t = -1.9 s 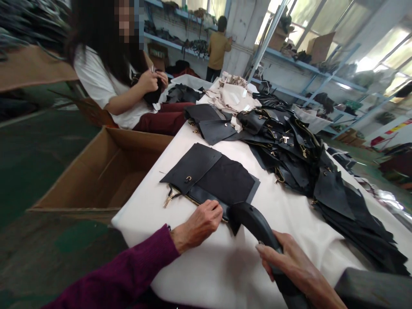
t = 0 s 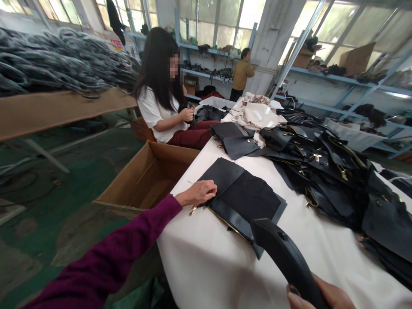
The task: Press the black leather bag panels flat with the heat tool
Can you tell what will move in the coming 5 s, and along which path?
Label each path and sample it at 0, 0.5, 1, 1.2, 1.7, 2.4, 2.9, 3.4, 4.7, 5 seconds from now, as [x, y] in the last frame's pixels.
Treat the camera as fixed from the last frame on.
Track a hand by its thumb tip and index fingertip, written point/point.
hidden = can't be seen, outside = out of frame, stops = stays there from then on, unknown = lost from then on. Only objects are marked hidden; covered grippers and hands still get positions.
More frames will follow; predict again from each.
black curved handheld heat tool: hidden hidden [262, 244] [250, 230] [243, 221] [252, 219] [273, 223] [301, 229] outside outside
black leather bag panel with gold zipper: [241, 199] [239, 198] [242, 198] [244, 195] [244, 193] [251, 194] [254, 202] [258, 215] [250, 212] [250, 211]
left hand: [214, 194]/[213, 196] [200, 179]/[196, 179] [209, 186]/[205, 181] [210, 186]/[206, 184] [211, 184]/[211, 185] [221, 186]/[218, 187] [234, 176]/[232, 175] [252, 183]/[256, 178] [267, 270]/[269, 257] [252, 266]/[260, 260]

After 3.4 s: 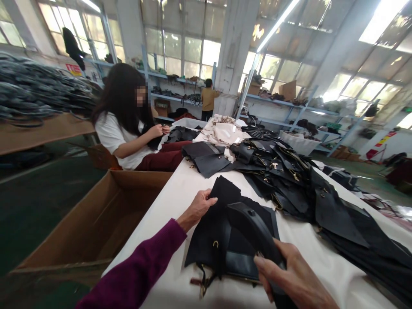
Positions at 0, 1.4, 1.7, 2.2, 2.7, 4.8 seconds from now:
black curved handheld heat tool: [259, 237] outside outside [305, 299] outside hidden
black leather bag panel with gold zipper: [229, 232] [224, 229] [223, 228] [220, 232] [229, 231] [237, 247]
left hand: [220, 200]/[223, 194] [245, 290]/[246, 274] [229, 292]/[237, 280] [214, 274]/[218, 274] [199, 248]/[195, 250] [216, 228]/[207, 228]
right hand: [254, 255]/[263, 273] outside outside outside outside unknown

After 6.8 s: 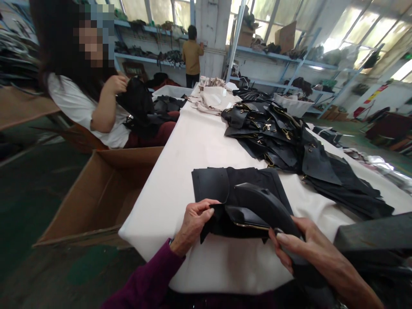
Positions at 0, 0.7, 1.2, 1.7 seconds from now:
black curved handheld heat tool: [274, 216] [271, 215] [251, 204] [247, 192]
black leather bag panel with gold zipper: [237, 202] [239, 203] [245, 198] [256, 209]
left hand: [215, 210]/[219, 214] [211, 208]/[212, 207] [212, 182]/[212, 180] [223, 194]/[229, 183]
right hand: [272, 231]/[277, 245] [270, 229]/[283, 251] [249, 218]/[257, 231] [244, 202]/[249, 210]

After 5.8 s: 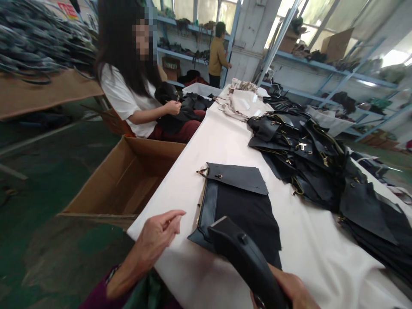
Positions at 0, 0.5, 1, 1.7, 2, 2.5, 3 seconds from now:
black curved handheld heat tool: hidden hidden [277, 258] [281, 260] [285, 243] [275, 250] [340, 267]
black leather bag panel with gold zipper: [237, 210] [238, 214] [270, 227] [284, 234] [278, 234] [278, 234] [280, 249]
left hand: [185, 218]/[188, 217] [213, 175]/[215, 179] [229, 197]/[225, 204] [231, 210]/[230, 212] [228, 213]/[228, 217] [229, 215]/[230, 219] [262, 219]/[257, 220]

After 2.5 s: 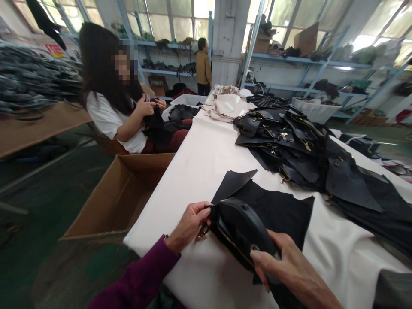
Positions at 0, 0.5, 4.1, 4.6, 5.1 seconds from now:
black curved handheld heat tool: [251, 230] [309, 235] hidden hidden [254, 267]
black leather bag panel with gold zipper: [263, 219] [267, 233] [205, 137] stops
black leather bag panel with gold zipper: hidden hidden [253, 134] [242, 200] [236, 214]
left hand: [213, 209]/[216, 213] [244, 207]/[241, 210] [259, 150]/[257, 152] [226, 239]/[232, 237] [196, 271]/[198, 274]
right hand: [253, 250]/[258, 261] [304, 249]/[318, 279] unknown

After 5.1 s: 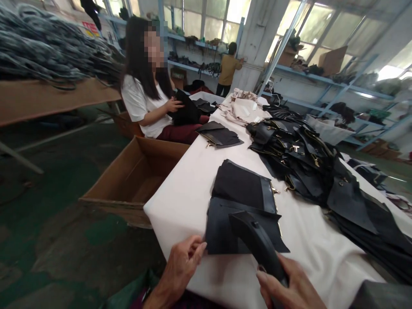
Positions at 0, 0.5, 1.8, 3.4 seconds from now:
black curved handheld heat tool: [259, 245] [242, 223] outside [299, 231]
black leather bag panel with gold zipper: [243, 206] [241, 203] [246, 217] [246, 217]
left hand: [205, 243]/[205, 247] [214, 242]/[207, 260] [271, 293]/[273, 285] unknown
right hand: [258, 271]/[264, 285] [232, 227]/[236, 232] outside [319, 272]/[319, 272]

